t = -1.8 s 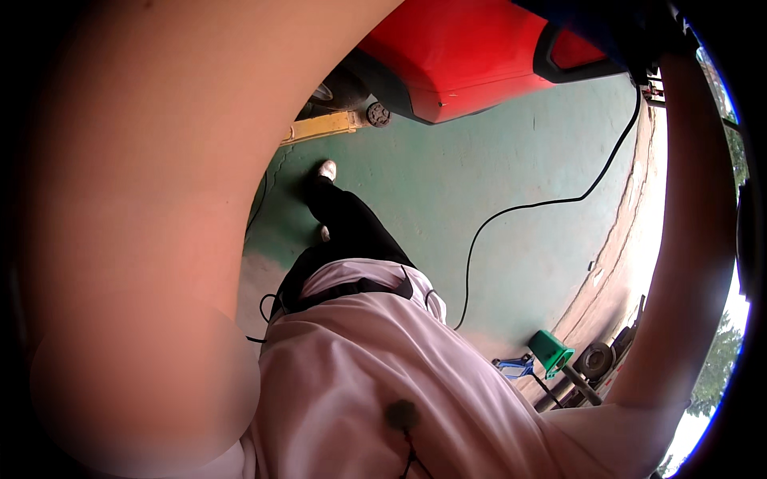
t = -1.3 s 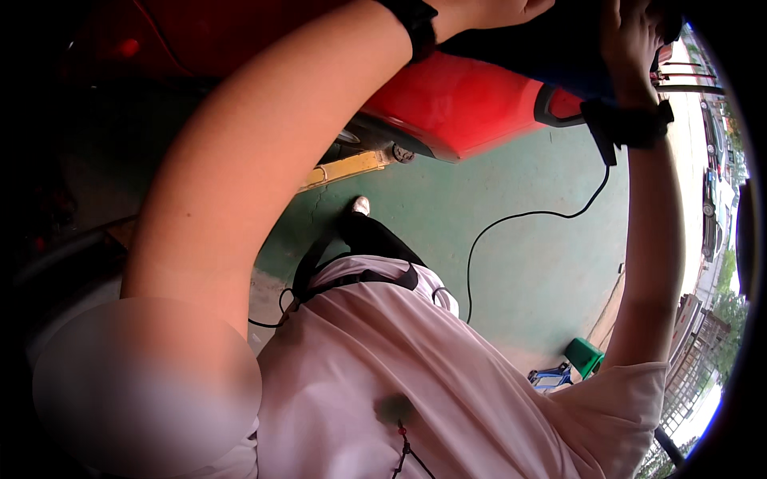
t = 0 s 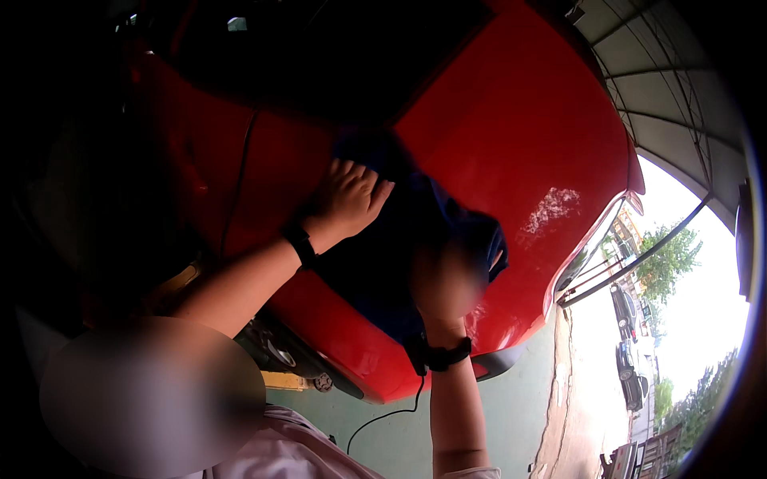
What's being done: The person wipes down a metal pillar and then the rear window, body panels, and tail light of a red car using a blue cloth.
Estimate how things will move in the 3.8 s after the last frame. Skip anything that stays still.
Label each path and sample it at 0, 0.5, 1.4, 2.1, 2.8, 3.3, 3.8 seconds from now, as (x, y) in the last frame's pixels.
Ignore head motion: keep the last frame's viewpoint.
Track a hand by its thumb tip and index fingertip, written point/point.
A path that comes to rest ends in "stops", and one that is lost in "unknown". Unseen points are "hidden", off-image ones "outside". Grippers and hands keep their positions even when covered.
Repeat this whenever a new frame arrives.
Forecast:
blue cloth: (401, 234) (481, 104) (495, 106) (378, 260) (430, 114) (423, 71) (368, 87)
left hand: (385, 195)/(367, 191) (472, 18)/(448, 11) (512, 57)/(494, 45) (404, 270)/(406, 259) (434, 49)/(420, 38) outside (335, 23)/(339, 11)
right hand: (428, 245)/(436, 245) (531, 68)/(545, 57) (542, 125)/(568, 132) (355, 291)/(369, 295) (481, 97)/(524, 99) outside (403, 15)/outside

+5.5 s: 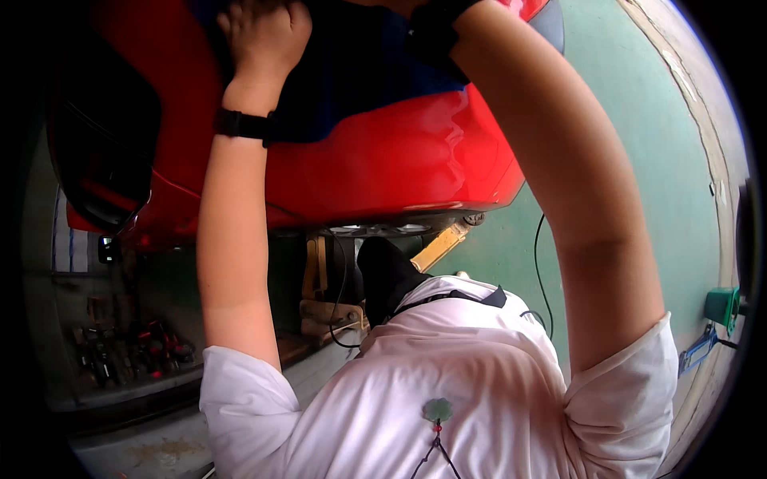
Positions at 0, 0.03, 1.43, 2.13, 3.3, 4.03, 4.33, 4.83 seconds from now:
blue cloth: (348, 66) (356, 60) (398, 130) (452, 94) (360, 152) (288, 178) (314, 192) (462, 173)
left hand: outside outside (362, 102)/(349, 105) (474, 56)/(455, 41) (317, 146)/(305, 146) (262, 168)/(242, 154) (295, 179)/(261, 171) (436, 188)/(416, 179)
right hand: outside outside (419, 111)/(434, 87) (463, 140)/(478, 118) (391, 163)/(390, 145) (320, 206)/(299, 188) (359, 216)/(335, 201) (496, 184)/(507, 164)

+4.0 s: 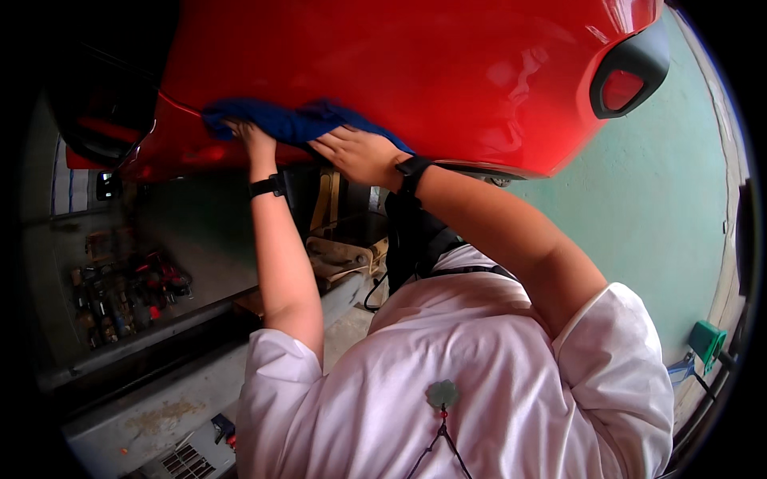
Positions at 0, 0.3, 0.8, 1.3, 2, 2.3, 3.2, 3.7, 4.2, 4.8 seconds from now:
blue cloth: (302, 123) (331, 141) (495, 141) (518, 149) (484, 141) (456, 139) (283, 103) (382, 112) (440, 147) (235, 382)
left hand: (270, 111)/(249, 95) (309, 124)/(271, 115) (466, 152)/(445, 139) (518, 170)/(517, 146) (439, 163)/(429, 139) (406, 162)/(387, 139) (208, 57)/(192, 53) (372, 94)/(335, 70) (421, 162)/(409, 140) (234, 397)/(233, 407)
right hand: (338, 158)/(315, 137) (380, 172)/(355, 154) (527, 158)/(542, 140) (528, 155)/(537, 147) (496, 137)/(523, 117) (446, 159)/(452, 125) (292, 121)/(287, 107) (423, 157)/(420, 144) (448, 165)/(446, 147) (206, 356)/(180, 336)

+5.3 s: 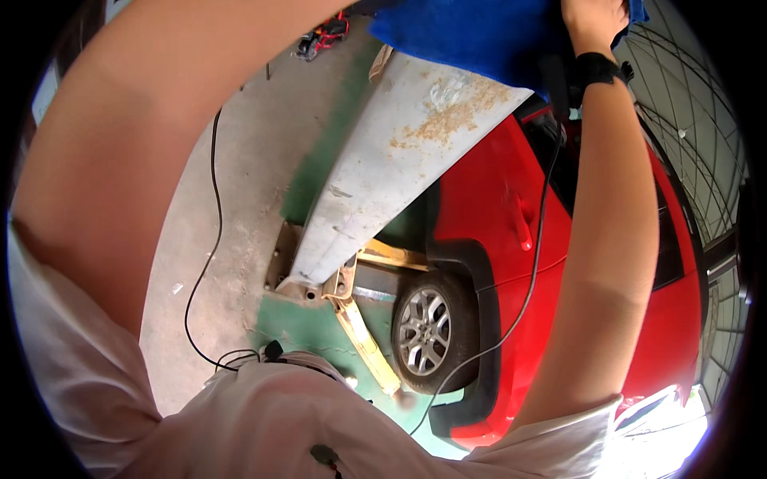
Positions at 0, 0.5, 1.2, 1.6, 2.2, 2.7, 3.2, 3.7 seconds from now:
blue cloth: (485, 36) (394, 143) (346, 189) (394, 113) (329, 198) (376, 148) (298, 223) (349, 222)
left hand: outside (387, 122)/(378, 82) (321, 179)/(313, 154) (386, 78)/(396, 66) (319, 199)/(332, 179) (375, 159)/(390, 141) (287, 216)/(294, 216) (315, 212)/(327, 206)
right hand: outside (410, 145)/(426, 136) (355, 185)/(361, 177) (421, 84)/(453, 68) (336, 209)/(360, 220) (414, 172)/(449, 178) (313, 243)/(311, 240) (380, 217)/(402, 225)

